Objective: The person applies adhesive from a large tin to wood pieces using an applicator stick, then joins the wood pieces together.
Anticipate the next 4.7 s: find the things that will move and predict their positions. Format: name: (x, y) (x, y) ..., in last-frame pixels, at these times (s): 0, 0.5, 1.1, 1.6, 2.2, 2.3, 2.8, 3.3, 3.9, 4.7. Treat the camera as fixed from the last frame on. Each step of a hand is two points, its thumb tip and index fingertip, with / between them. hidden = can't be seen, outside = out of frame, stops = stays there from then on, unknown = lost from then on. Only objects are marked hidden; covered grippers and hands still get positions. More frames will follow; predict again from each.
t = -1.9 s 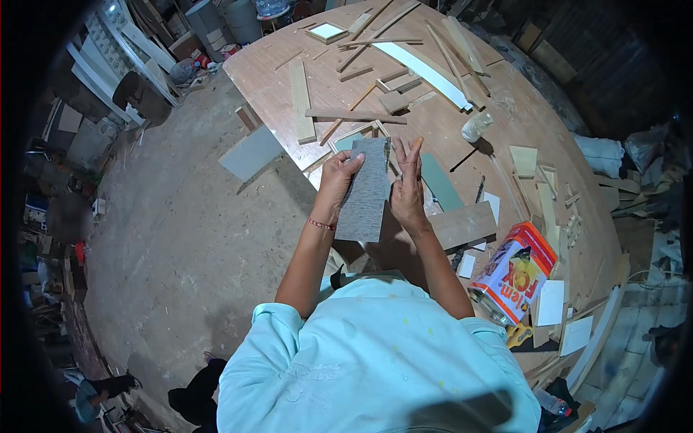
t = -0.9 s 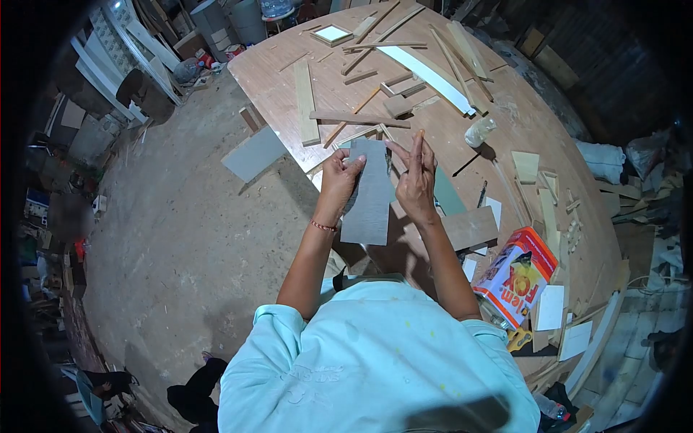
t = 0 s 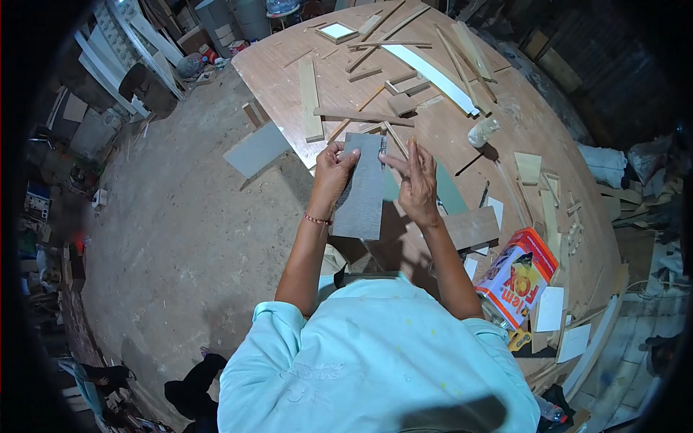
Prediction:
grey rectangular laminate panel: (361, 186) (362, 188) (363, 180) (363, 174) (360, 179) (360, 179) (356, 172) stops
left hand: (359, 150)/(356, 147) (361, 151)/(359, 149) (364, 154)/(356, 142) (368, 160)/(360, 148) (367, 165)/(362, 151) (366, 165)/(361, 152) (358, 153)/(353, 144) (356, 152)/(349, 141) (358, 162)/(350, 151) (358, 153)/(351, 142)
right hand: (407, 173)/(414, 134) (405, 176)/(414, 138) (403, 169)/(407, 128) (404, 180)/(414, 140) (408, 144)/(416, 108) (409, 144)/(419, 107) (397, 175)/(405, 136) (403, 189)/(381, 155) (402, 192)/(386, 165) (403, 189)/(406, 147)

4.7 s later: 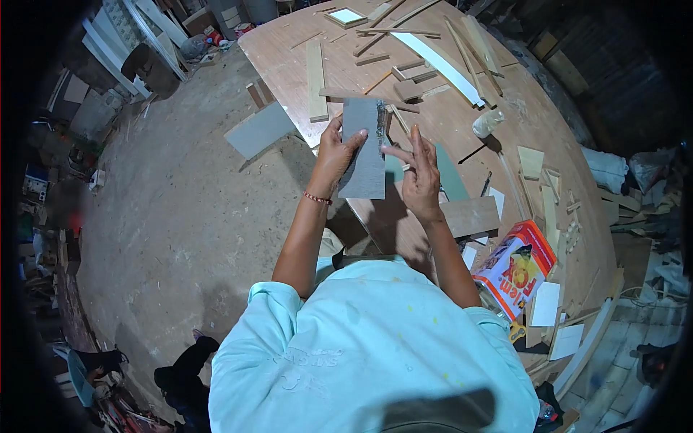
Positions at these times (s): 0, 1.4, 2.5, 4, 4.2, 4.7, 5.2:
grey rectangular laminate panel: (363, 147) (359, 127) (361, 130) (350, 131) (348, 130) (352, 131) (357, 132)
left hand: (366, 130)/(359, 120) (359, 126)/(355, 118) (361, 128)/(358, 119) (349, 130)/(347, 125) (347, 128)/(344, 123) unknown
right hand: (409, 168)/(415, 125) (403, 174)/(379, 139) (410, 162)/(381, 137) (403, 180)/(399, 140) (400, 184)/(378, 152) (403, 188)/(378, 169) (407, 167)/(379, 143)

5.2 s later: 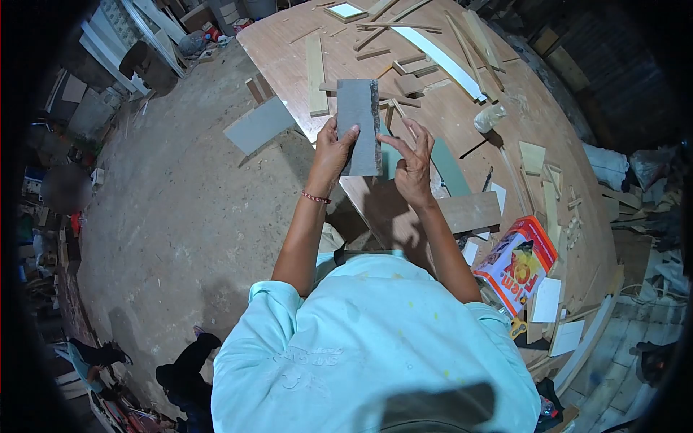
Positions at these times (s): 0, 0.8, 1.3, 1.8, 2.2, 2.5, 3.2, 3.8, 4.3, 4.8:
grey rectangular laminate panel: (358, 127) (334, 119) (336, 119) (334, 117) (338, 117) (340, 120) (337, 124) (346, 122) stops
left hand: (358, 126)/(355, 118) (337, 123)/(323, 126) (345, 124)/(326, 123) (337, 123)/(322, 122) (340, 126)/(328, 128) (345, 127)/(332, 129) (345, 126)/(339, 135) (351, 127)/(349, 128) (357, 130)/(352, 132) (352, 128)/(349, 128)
right hand: (409, 161)/(381, 137) (403, 172)/(377, 140) (407, 166)/(389, 137) (405, 167)/(379, 138) (402, 171)/(378, 148) (410, 165)/(387, 133) (402, 176)/(378, 148) (412, 168)/(387, 136) (412, 169)/(392, 134) (401, 180)/(380, 154)

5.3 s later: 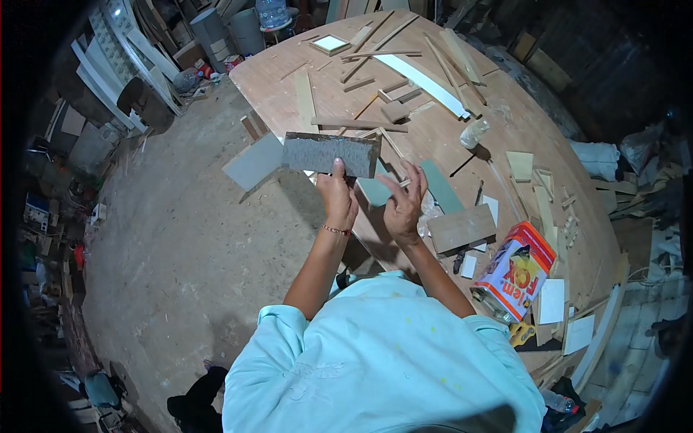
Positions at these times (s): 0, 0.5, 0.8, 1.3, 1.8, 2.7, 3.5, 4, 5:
grey rectangular laminate panel: (330, 155) (378, 168) (399, 194) (422, 207) (406, 184) (397, 180) (396, 191) (387, 200) (425, 234)
left hand: (338, 158)/(336, 156) (401, 202)/(404, 205) (396, 177)/(384, 164) (428, 186)/(430, 178) (414, 161)/(417, 152) (402, 172)/(405, 159) (403, 168)/(407, 161) (399, 179)/(404, 171) (434, 214)/(438, 205)
right hand: (395, 196)/(378, 175) (410, 156)/(430, 138) (433, 169)/(451, 151) (465, 189)/(461, 163) (462, 194)/(446, 168) (437, 159)/(438, 162) (448, 186)/(432, 151) (447, 201)/(427, 168) (472, 233)/(465, 208)

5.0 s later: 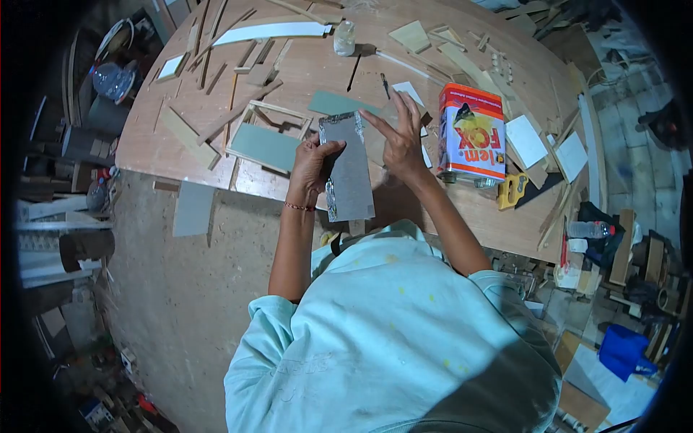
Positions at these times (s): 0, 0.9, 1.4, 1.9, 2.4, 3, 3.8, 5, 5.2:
grey rectangular laminate panel: (346, 166) (404, 183) (433, 182) (440, 183) (441, 184) (439, 188) (432, 178) (385, 174) (382, 177)
left hand: (340, 143)/(339, 132) (402, 165)/(402, 158) (436, 166)/(437, 158) (444, 168)/(444, 160) (444, 169)/(445, 161) (440, 171)/(442, 164) (436, 158)/(435, 150) (380, 152)/(377, 143) (379, 156)/(375, 145)
right hand: (392, 133)/(364, 116) (432, 199)/(432, 179) (440, 202)/(437, 195) (442, 185)/(444, 176) (434, 186)/(435, 186) (447, 209)/(446, 199) (478, 152)/(451, 152) (448, 126)/(405, 135) (428, 124)/(406, 128)

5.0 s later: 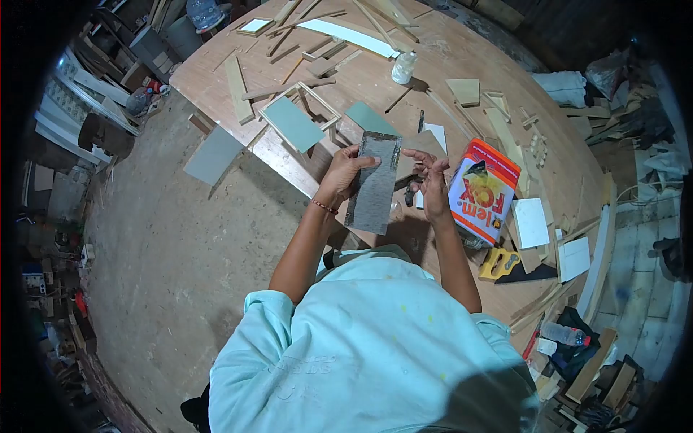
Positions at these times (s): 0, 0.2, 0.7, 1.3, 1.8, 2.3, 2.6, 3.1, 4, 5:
grey rectangular laminate panel: (375, 183) (372, 185) (365, 176) (363, 174) (358, 171) (354, 167) stops
left hand: (378, 161)/(380, 153) (376, 164)/(378, 155) (365, 154)/(364, 147) (364, 150)/(365, 145) (360, 149)/(362, 143) (353, 146)/(353, 142) (352, 144)/(351, 139) (349, 142)/(349, 136) stops
right hand: (446, 158)/(407, 155) (430, 151)/(411, 150) (420, 166)/(384, 162) (430, 146)/(384, 139) (428, 157)/(380, 149) (399, 184)/(375, 163) (384, 172)/(373, 151) (380, 173)/(368, 151) (398, 181)/(372, 162) (378, 191)/(364, 160)

